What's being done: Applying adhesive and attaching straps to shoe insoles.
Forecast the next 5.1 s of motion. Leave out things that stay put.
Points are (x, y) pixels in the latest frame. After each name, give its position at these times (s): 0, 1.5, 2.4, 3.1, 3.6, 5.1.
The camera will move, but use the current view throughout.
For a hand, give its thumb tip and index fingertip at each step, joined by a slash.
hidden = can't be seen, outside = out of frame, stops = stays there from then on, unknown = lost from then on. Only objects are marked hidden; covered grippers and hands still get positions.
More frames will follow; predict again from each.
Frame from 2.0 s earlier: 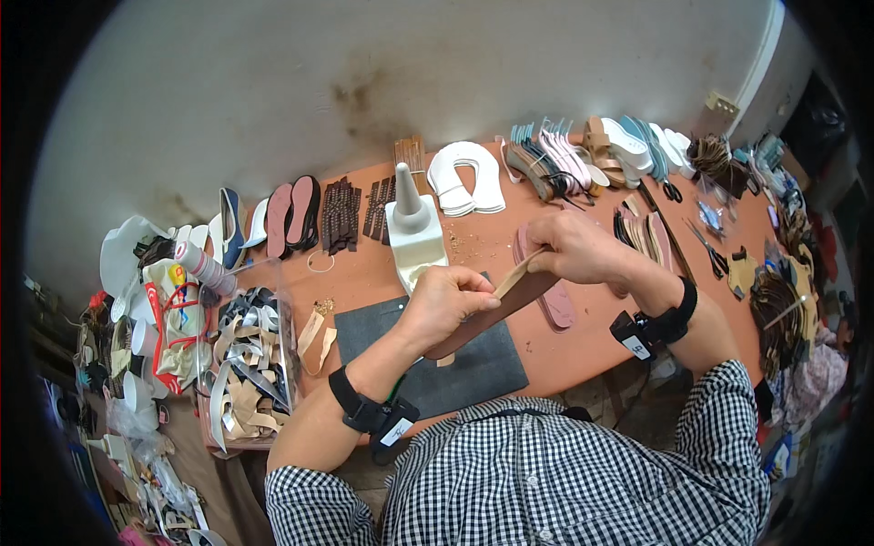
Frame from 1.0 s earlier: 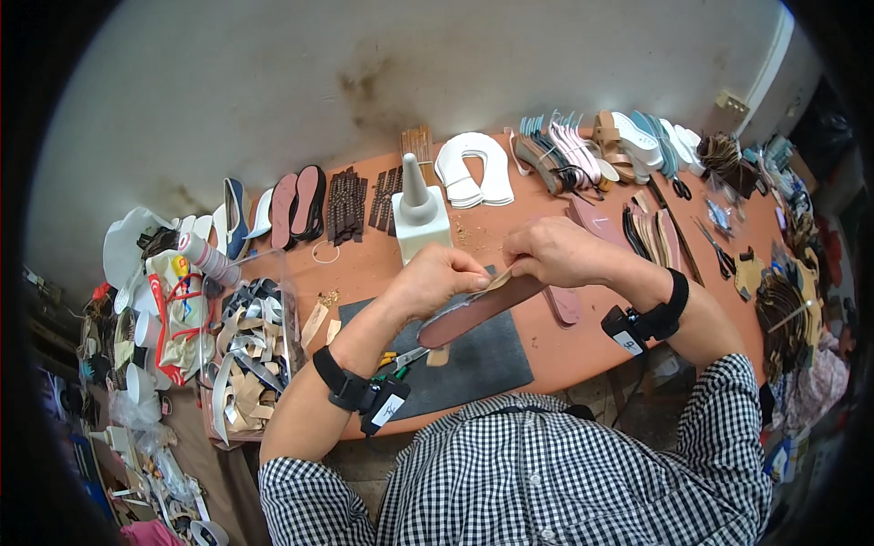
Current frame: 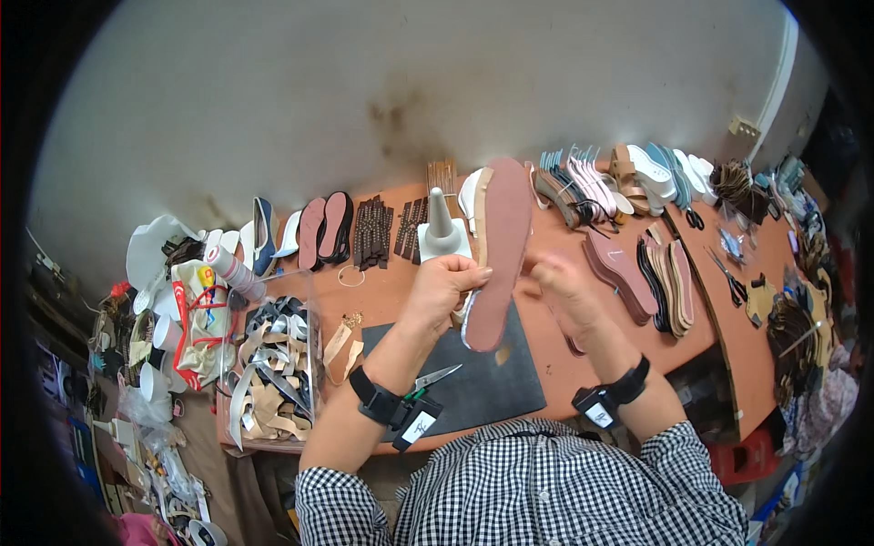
pink insole: (501, 253) (536, 246) (542, 248) (563, 241) (572, 244) (507, 331)
long beige edging strip: (481, 257) (501, 288) (510, 280) (511, 290) (514, 289) (485, 309)
left hand: (486, 270)/(480, 275) (497, 296)/(495, 299) (504, 294)/(501, 298) (500, 296)/(502, 295) (506, 296)/(509, 307) (467, 298)/(461, 302)
right hand: (533, 270)/(523, 259) (525, 262)/(521, 249) (512, 279)/(506, 269) (539, 253)/(531, 247) (546, 252)/(542, 247) (519, 318)/(520, 314)

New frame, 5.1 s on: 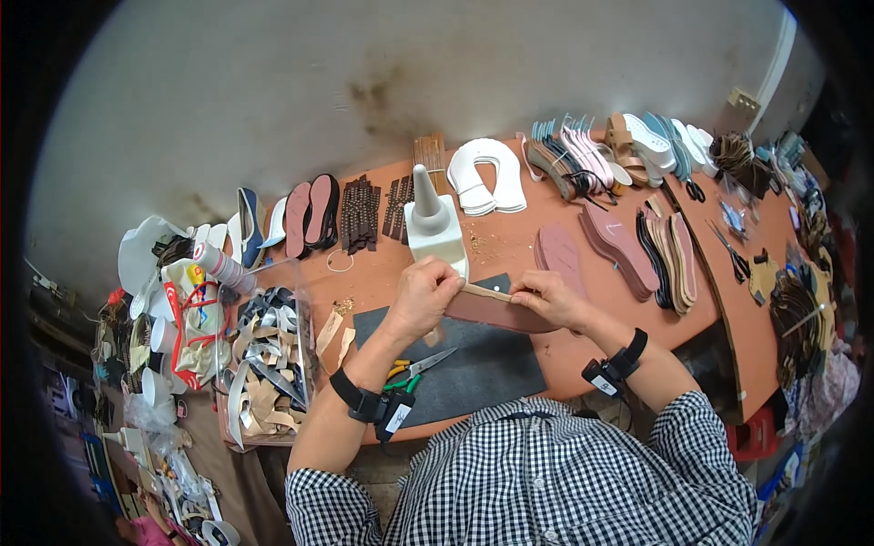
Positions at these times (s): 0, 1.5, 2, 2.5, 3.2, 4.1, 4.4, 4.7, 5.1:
pink insole: (503, 313) (536, 322) (531, 320) (524, 315) (516, 297) (505, 304) (502, 306) (499, 308) (496, 310)
long beige edging strip: (478, 291) (497, 285) (497, 271) (493, 256) (491, 231) stops
left hand: (458, 280)/(452, 284) (482, 283)/(481, 284) (480, 270)/(481, 276) (474, 259)/(478, 264) (482, 229)/(474, 235) (475, 240)/(478, 245) (477, 242)/(481, 248) (478, 244)/(478, 247) (480, 247)/(482, 254)
right hand: (514, 299)/(516, 294) (507, 301)/(507, 301) (504, 287)/(504, 285) (500, 272)/(498, 271) (499, 231)/(493, 237) (508, 229)/(501, 237) (508, 228)/(502, 232) stops

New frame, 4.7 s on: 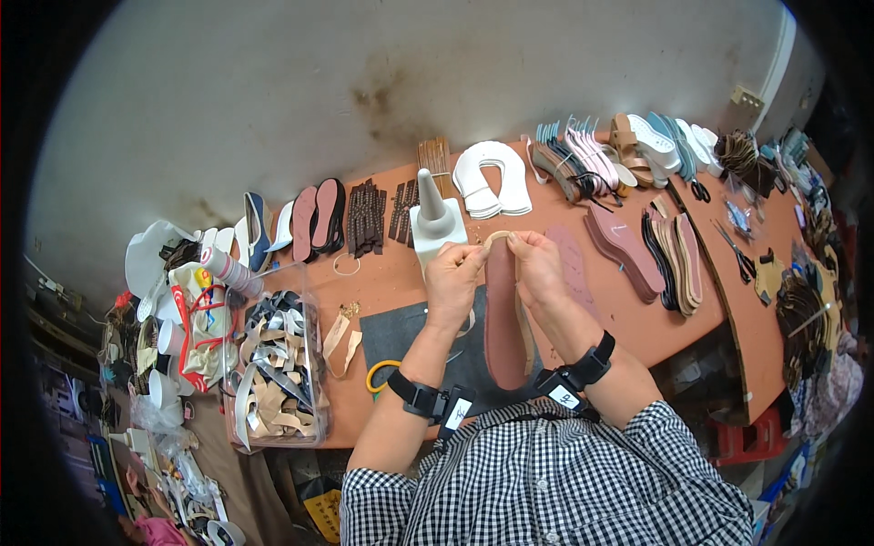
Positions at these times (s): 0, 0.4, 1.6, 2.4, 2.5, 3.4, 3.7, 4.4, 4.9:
pink insole: (504, 311) (501, 313) (495, 314) (496, 315) (497, 314) (508, 291) (508, 293) (505, 293) (517, 283)
long beige edging strip: (498, 233) (498, 234) (505, 247) (510, 248) (509, 247) (534, 209) (535, 210) (525, 205) (546, 193)
left hand: (483, 248)/(483, 251) (484, 251)/(487, 257) (488, 262)/(484, 264) (498, 274)/(496, 279) (500, 273)/(496, 280) (496, 267)/(495, 265) (496, 268)/(495, 269) stops
right hand: (510, 235)/(504, 237) (511, 234)/(500, 236) (514, 236)/(514, 240) (519, 233)/(519, 237) (517, 234)/(516, 236) (516, 232)/(512, 229) (518, 232)/(515, 225) (497, 252)/(492, 254) (514, 239)/(516, 233)

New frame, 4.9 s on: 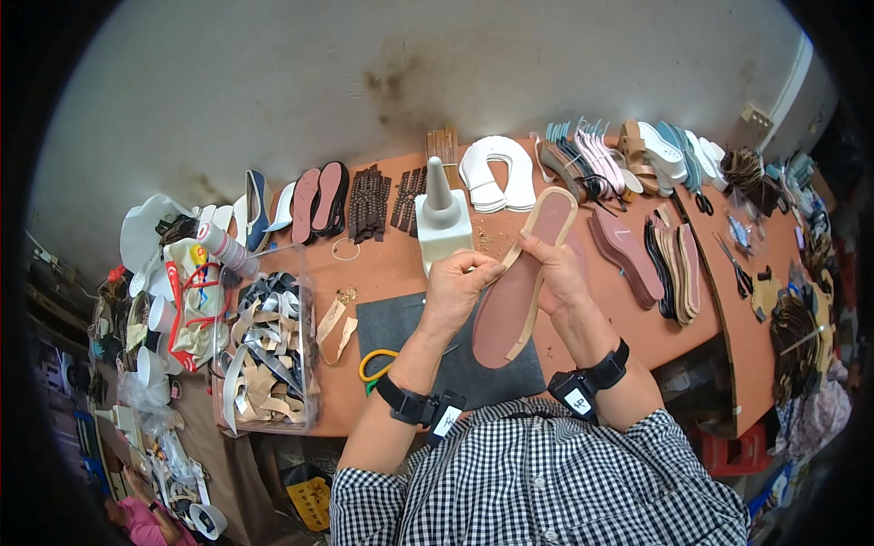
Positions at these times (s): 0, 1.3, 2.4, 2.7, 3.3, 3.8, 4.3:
pink insole: (522, 278) (530, 270) (538, 264) (540, 262) (519, 276) (501, 278) (521, 286)
long beige edging strip: (557, 191) (565, 186) (578, 178) (583, 179) (561, 198) (544, 200) (585, 212)
left hand: (500, 263)/(498, 267) (498, 272)/(502, 277) (493, 280)/(494, 279) (496, 278)/(496, 284) (479, 277)/(480, 292) (469, 270)/(469, 287) (465, 266)/(467, 278)
right hand: (522, 234)/(524, 229) (517, 256)/(514, 248) (528, 246)/(523, 245) (528, 245)/(527, 243) (507, 254)/(498, 256) (492, 254)/(485, 256) (513, 263)/(511, 257)

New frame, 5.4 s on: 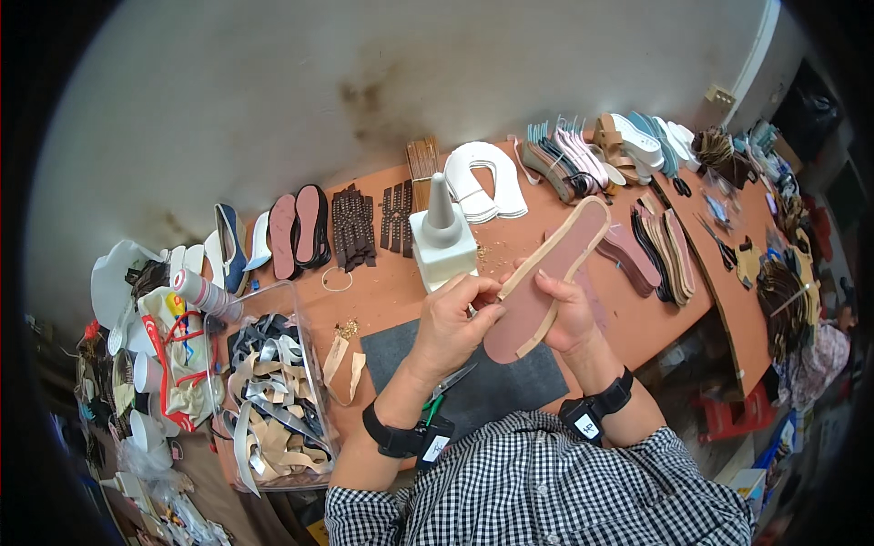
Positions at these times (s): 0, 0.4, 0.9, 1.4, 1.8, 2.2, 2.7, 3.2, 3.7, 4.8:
pink insole: (546, 277) (563, 282) (564, 289) (554, 291) (553, 291) (556, 290) (554, 294) (553, 282) (552, 284) (544, 285)
long beige edging strip: (597, 199) (625, 204) (621, 210) (609, 212) (603, 207) (605, 204) (604, 214) (612, 207) (610, 195) (594, 195)
left hand: (499, 307)/(498, 292) (503, 310)/(501, 300) (503, 314)/(503, 310) (491, 317)/(494, 309) (492, 327)/(495, 319) (490, 312)/(486, 312) (506, 309)/(504, 303) (498, 296)/(496, 299) (495, 316)/(495, 315) (500, 312)/(506, 317)
right hand: (541, 274)/(517, 263) (549, 303)/(534, 277) (543, 311)/(536, 285) (538, 310)/(531, 286) (537, 312)/(530, 286) (538, 313)/(528, 281) (540, 310)/(530, 284) (540, 293)/(534, 267) (535, 302)/(525, 277) (535, 303)/(525, 279)

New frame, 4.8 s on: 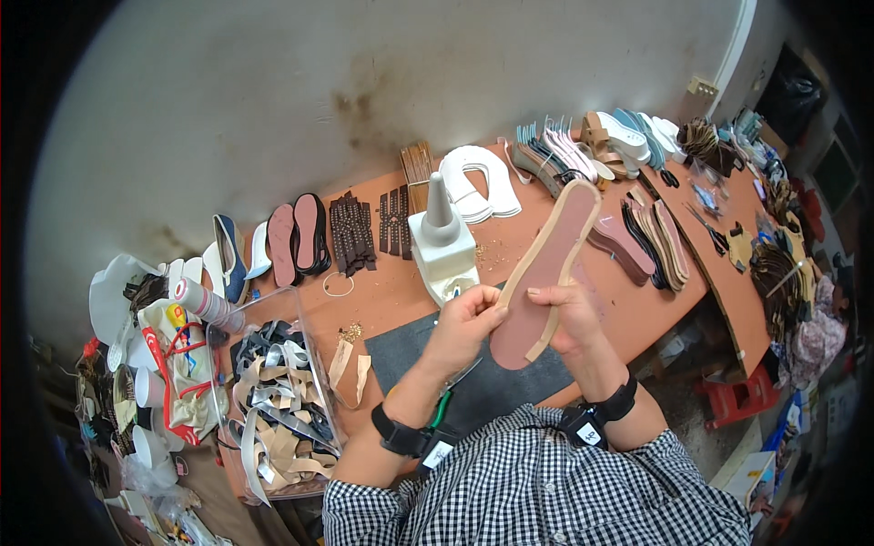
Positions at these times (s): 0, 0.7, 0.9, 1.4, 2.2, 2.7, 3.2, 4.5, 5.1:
pink insole: (544, 272) (519, 270) (564, 239) (670, 262) (629, 254) (594, 251) (600, 246) (568, 238) (585, 281)
long beige edging strip: (584, 183) (533, 166) (590, 151) (701, 219) (656, 204) (617, 197) (630, 193) (589, 167) (612, 232)
short beige strip: (340, 364) (340, 364) (340, 364) (337, 357) (280, 389) (407, 392) (525, 325) (534, 264) (338, 371)
left hand: (503, 300)/(509, 305) (486, 299)/(487, 314) (410, 349)/(403, 346) (354, 373)/(350, 375) (244, 390)/(241, 378) (392, 345)/(371, 324) (531, 311)/(518, 288) (536, 286)/(520, 253) (309, 335)/(303, 327)
right hand: (537, 290)/(524, 268) (511, 308)/(502, 288) (554, 271)/(539, 252) (662, 276)/(660, 255) (622, 272)/(614, 255) (594, 270)/(575, 257) (596, 268)/(579, 252) (568, 276)/(542, 255) (576, 304)/(563, 290)

